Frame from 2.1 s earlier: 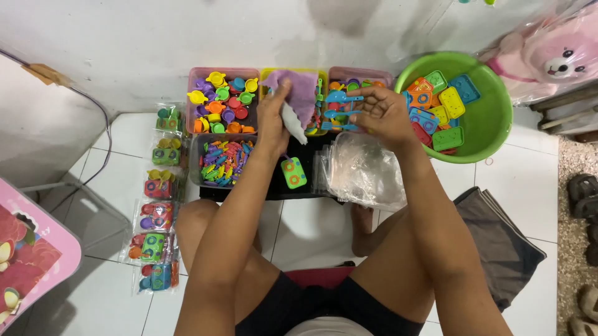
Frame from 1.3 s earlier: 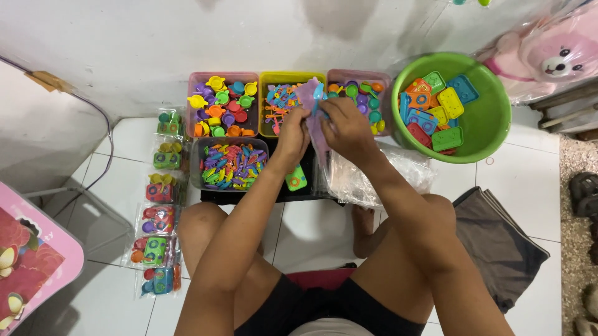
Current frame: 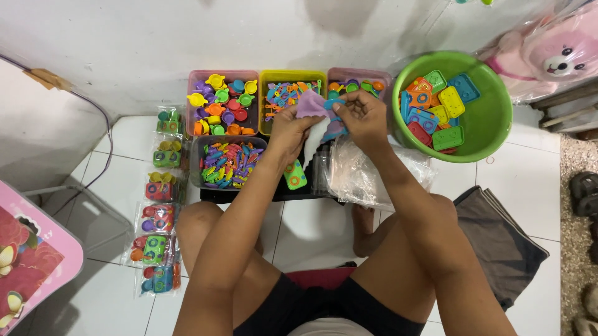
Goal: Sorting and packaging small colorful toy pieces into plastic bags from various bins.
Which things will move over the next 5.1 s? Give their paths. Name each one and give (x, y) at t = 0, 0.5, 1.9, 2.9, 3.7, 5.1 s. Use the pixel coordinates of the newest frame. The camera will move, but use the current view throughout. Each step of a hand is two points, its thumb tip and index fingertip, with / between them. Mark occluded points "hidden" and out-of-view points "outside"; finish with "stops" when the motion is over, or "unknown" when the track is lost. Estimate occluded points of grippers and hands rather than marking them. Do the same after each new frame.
blue toy utensil set: (335, 118) (332, 118) (331, 112) (329, 106) (336, 102) (335, 111)
left hand: (323, 117)/(316, 107) (321, 114)/(312, 104) (318, 116)/(313, 108) (309, 101)/(312, 101) (322, 121)/(319, 106) (317, 116)/(322, 113)
right hand: (334, 104)/(338, 99) (333, 106)/(337, 101) (334, 107)/(338, 93) (331, 108)/(339, 92) (328, 117)/(335, 95) (342, 99)/(338, 99)

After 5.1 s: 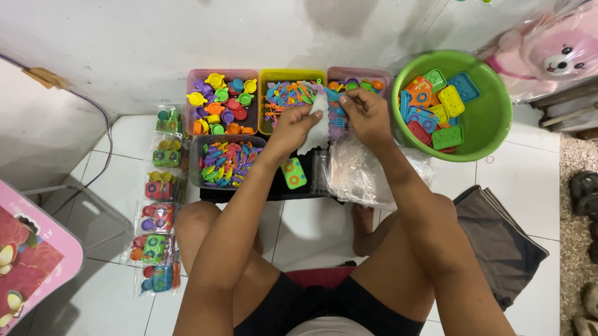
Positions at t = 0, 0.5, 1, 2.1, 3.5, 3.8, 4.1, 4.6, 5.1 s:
purple and white cloth: (318, 121) (315, 120) (294, 102) (169, 81) (289, 105) (310, 108) (313, 112) (310, 109) (310, 106)
blue toy utensil set: (335, 110) (328, 114) (322, 117) (301, 155) stops
small orange toy cup: (247, 130) (247, 130) (247, 130) (247, 130) (298, 85) (317, 97) (331, 95) (330, 104) (327, 105)
left hand: (318, 115)/(323, 111) (309, 93)/(319, 104) (273, 85)/(286, 86) (130, 94)/(137, 78) (268, 82)/(275, 85) (284, 81)/(292, 98) (293, 95)/(293, 107) (311, 100)/(314, 102) (310, 99)/(312, 100)
right hand: (343, 98)/(339, 97) (335, 107)/(334, 106) (333, 115)/(330, 115) (276, 124)/(274, 120) (307, 92)/(309, 80) (321, 107)/(323, 104) (329, 102)/(335, 93) (321, 110)/(327, 93) (321, 111)/(324, 93)

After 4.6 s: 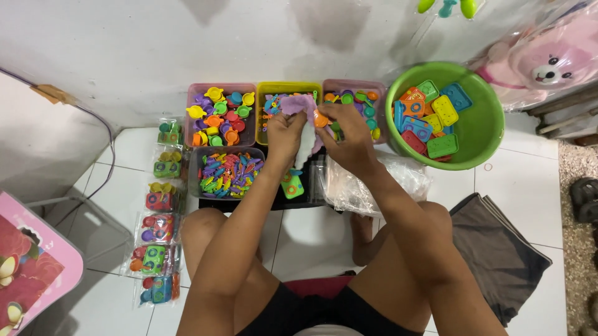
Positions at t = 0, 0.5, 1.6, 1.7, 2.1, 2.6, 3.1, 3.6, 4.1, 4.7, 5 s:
purple and white cloth: (304, 123) (304, 120) (306, 118) (306, 120) (304, 120) (303, 116) (308, 116) (301, 116) (317, 130) (307, 119) (309, 118)
left hand: (305, 114)/(308, 116) (304, 112)/(306, 114) (311, 111)/(309, 105) (307, 112)/(305, 108) (306, 113)/(304, 111) (309, 112)/(304, 106) (315, 111)/(310, 108) (301, 105)/(294, 118) (308, 107)/(302, 119) (302, 109)/(302, 115) (312, 112)/(309, 119)
right hand: (313, 124)/(318, 108) (313, 125)/(315, 108) (319, 129)/(320, 103) (318, 132)/(317, 107) (318, 128)/(318, 106) (316, 126)/(320, 104) (324, 129)/(321, 104) (310, 138)/(315, 124) (330, 113)/(330, 117) (316, 135)/(319, 113) (319, 122)/(321, 116)

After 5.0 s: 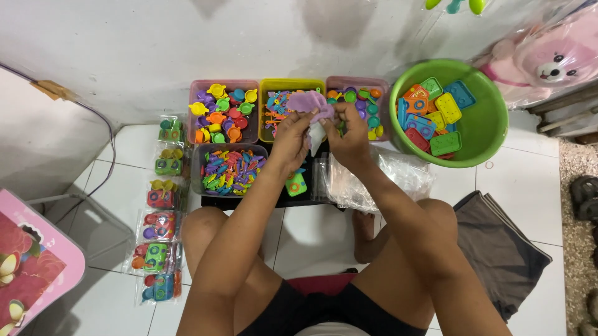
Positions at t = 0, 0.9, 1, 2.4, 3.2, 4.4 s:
purple and white cloth: (314, 114) (317, 113) (313, 112) (319, 99) (312, 104) (308, 109)
left hand: (317, 108)/(313, 115) (330, 116)/(318, 112) (322, 108)/(312, 111) (324, 123)/(320, 112) (317, 120)/(310, 107) (306, 107)/(305, 105)
right hand: (323, 118)/(326, 112) (330, 112)/(335, 106) (327, 112)/(330, 107) (328, 116)/(341, 106) (317, 123)/(321, 104) (322, 141)/(319, 101)

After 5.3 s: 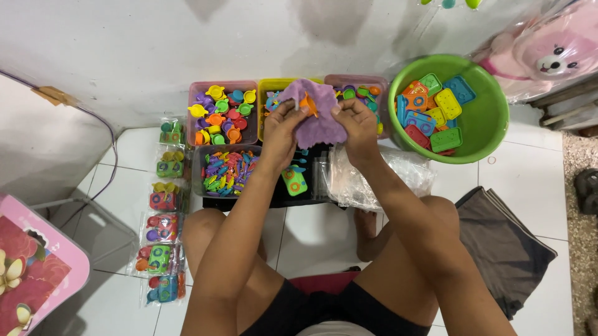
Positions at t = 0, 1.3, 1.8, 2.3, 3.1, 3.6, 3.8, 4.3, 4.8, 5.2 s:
purple and white cloth: (315, 114) (309, 136) (312, 136) (313, 136) (308, 90) (313, 109) (315, 124) (314, 138) (312, 126) (309, 111)
small orange toy cup: (307, 105) (313, 122) (307, 123) (314, 122) (311, 112) (309, 113) (311, 119) (306, 120) (305, 113) (307, 113)
left hand: (306, 107)/(302, 104) (314, 113)/(307, 136) (301, 108)/(306, 130) (314, 112)/(311, 127) (318, 120)/(311, 108) (313, 112)/(307, 119) (309, 110)/(311, 119) (303, 108)/(311, 125) (296, 101)/(307, 112) (307, 106)/(307, 107)
right hand: (334, 109)/(337, 108) (320, 136)/(320, 110) (321, 144)/(323, 96) (329, 135)/(320, 97) (304, 135)/(322, 101) (316, 135)/(328, 93) (305, 148)/(323, 98) (298, 148)/(313, 104) (328, 115)/(330, 103) (315, 127)/(320, 104)

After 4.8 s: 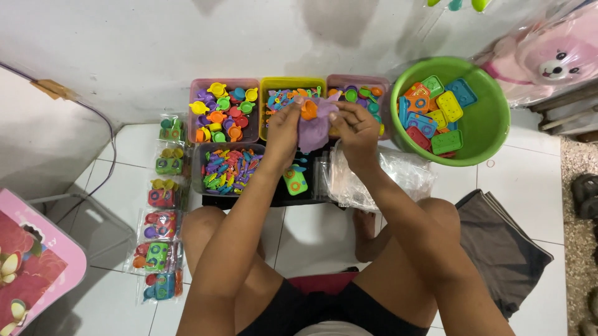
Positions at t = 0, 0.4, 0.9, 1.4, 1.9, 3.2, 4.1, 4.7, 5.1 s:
purple and white cloth: (315, 123) (312, 108) (314, 106) (316, 111) (326, 124) (313, 119) stops
small orange toy cup: (308, 110) (310, 110) (312, 109) (314, 108) (326, 106) hidden hidden hidden hidden
left hand: (300, 98)/(310, 109) (311, 103)/(310, 104) (315, 119)/(312, 112) (310, 112)/(307, 110) (310, 121)/(314, 102) (305, 110)/(308, 113) (319, 112)/(312, 111) stops
right hand: (331, 113)/(334, 101) (318, 125)/(324, 102) (311, 132)/(322, 96) (321, 125)/(320, 102) (333, 109)/(337, 92) (319, 134)/(313, 110) (327, 125)/(320, 107) (330, 122)/(323, 112) (330, 120)/(324, 113)

